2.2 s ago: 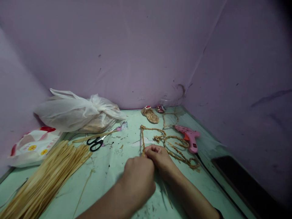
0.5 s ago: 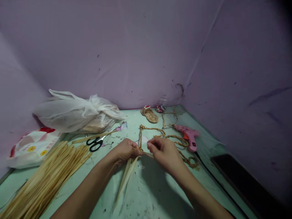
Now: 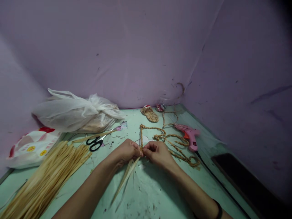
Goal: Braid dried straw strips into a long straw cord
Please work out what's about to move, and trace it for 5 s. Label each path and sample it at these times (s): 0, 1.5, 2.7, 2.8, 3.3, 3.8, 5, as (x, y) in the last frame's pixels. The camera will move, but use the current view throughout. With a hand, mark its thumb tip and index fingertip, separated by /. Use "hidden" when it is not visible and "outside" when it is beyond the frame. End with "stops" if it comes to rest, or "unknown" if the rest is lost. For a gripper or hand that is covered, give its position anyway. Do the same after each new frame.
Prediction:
braided straw cord: (142, 142) (142, 142) (141, 149) (140, 149) (139, 149) (139, 148) (139, 144)
left hand: (142, 155)/(141, 157) (149, 163)/(146, 167) (140, 160)/(138, 163) (139, 161)/(138, 162) (139, 161)/(139, 161) (138, 165)/(138, 166) (145, 175)/(146, 166)
right hand: (145, 150)/(144, 153) (141, 151)/(143, 154) (144, 163)/(142, 164) (142, 167)/(140, 167) (143, 156)/(141, 164) (141, 158)/(141, 164) (142, 158)/(143, 158)

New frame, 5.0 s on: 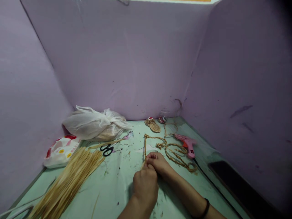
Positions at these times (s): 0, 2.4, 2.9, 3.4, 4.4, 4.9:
dried straw strip: (100, 145) (100, 145) (97, 148) (148, 145) (161, 169) (161, 171)
right hand: (147, 162)/(148, 162) (103, 145)/(104, 146) (95, 149)/(97, 148) (133, 136)/(137, 138) (157, 162)/(149, 160) (150, 159)/(156, 162)

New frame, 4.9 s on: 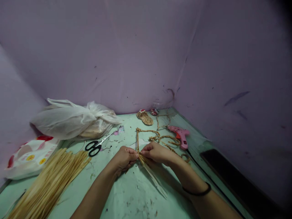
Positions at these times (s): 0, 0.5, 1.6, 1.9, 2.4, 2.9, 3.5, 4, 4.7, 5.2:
dried straw strip: (154, 167) (154, 170) (153, 171) (151, 170) (140, 190) (133, 193) (132, 194) stops
left hand: (140, 155)/(133, 160) (141, 157)/(135, 162) (138, 161)/(135, 164) (137, 160)/(135, 164) (140, 158)/(136, 162) (140, 159)/(135, 164) (140, 160)/(133, 163) (138, 160)/(134, 164) (140, 160)/(135, 164) (137, 160)/(132, 164)
right hand: (143, 155)/(148, 158) (143, 157)/(147, 161) (142, 158)/(144, 163) (145, 160)/(140, 165) (138, 158)/(142, 158) (140, 159)/(143, 162) (142, 159)/(144, 161) (139, 158)/(145, 159) (142, 163)/(139, 162) (139, 158)/(142, 163)

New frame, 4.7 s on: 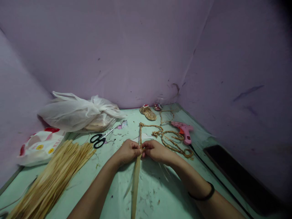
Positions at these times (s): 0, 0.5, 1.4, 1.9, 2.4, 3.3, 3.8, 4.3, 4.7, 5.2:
dried straw strip: (136, 184) (135, 185) (136, 180) (129, 190) (129, 189) (130, 188) (127, 191) (144, 197) (152, 185) (151, 191)
left hand: (143, 152)/(139, 157) (140, 152)/(136, 156) (147, 162)/(146, 160) (143, 151)/(145, 153) (139, 154)/(138, 157) (141, 154)/(139, 155) (138, 159)/(138, 164) (148, 165)/(146, 167) (141, 151)/(142, 146) (142, 157)/(142, 158)
right hand: (145, 155)/(142, 155) (142, 151)/(146, 155) (144, 153)/(143, 155) (142, 153)/(144, 157) (148, 155)/(148, 156) (143, 149)/(145, 155) (142, 153)/(144, 155) (142, 153)/(143, 154) (142, 151)/(145, 154) (146, 155)/(144, 157)

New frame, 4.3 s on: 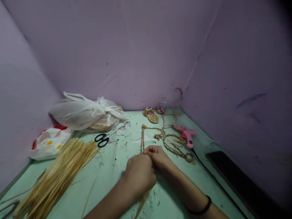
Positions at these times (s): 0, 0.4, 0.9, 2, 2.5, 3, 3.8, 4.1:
dried straw strip: (145, 197) (152, 186) (151, 192) (167, 175) hidden hidden hidden (155, 175)
left hand: (149, 165)/(148, 168) (143, 152)/(144, 147) (143, 158)/(144, 158) (142, 157)/(142, 158) (139, 159)/(139, 163) (147, 162)/(146, 165) (144, 157)/(140, 159) (142, 160)/(141, 160)
right hand: (144, 154)/(145, 155) (144, 152)/(147, 155) (147, 156)/(146, 158) (145, 155)/(144, 157) (145, 157)/(145, 158) (143, 156)/(145, 155) (144, 155)/(143, 157) (147, 158)/(147, 162)

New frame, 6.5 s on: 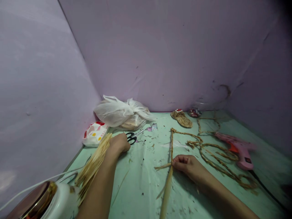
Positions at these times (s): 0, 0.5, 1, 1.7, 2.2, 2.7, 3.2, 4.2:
dried straw strip: hidden hidden hidden (113, 158) (132, 153) (149, 178) (150, 174) (174, 199)
split dried straw strip: (112, 152) (123, 155) (132, 162) stops
left hand: (125, 147)/(126, 145) (132, 139)/(133, 139) (125, 142)/(122, 144) (122, 142)/(122, 142) (136, 135)/(137, 136) (161, 163)/(163, 165) (171, 165)/(169, 168) (175, 172)/(173, 172)

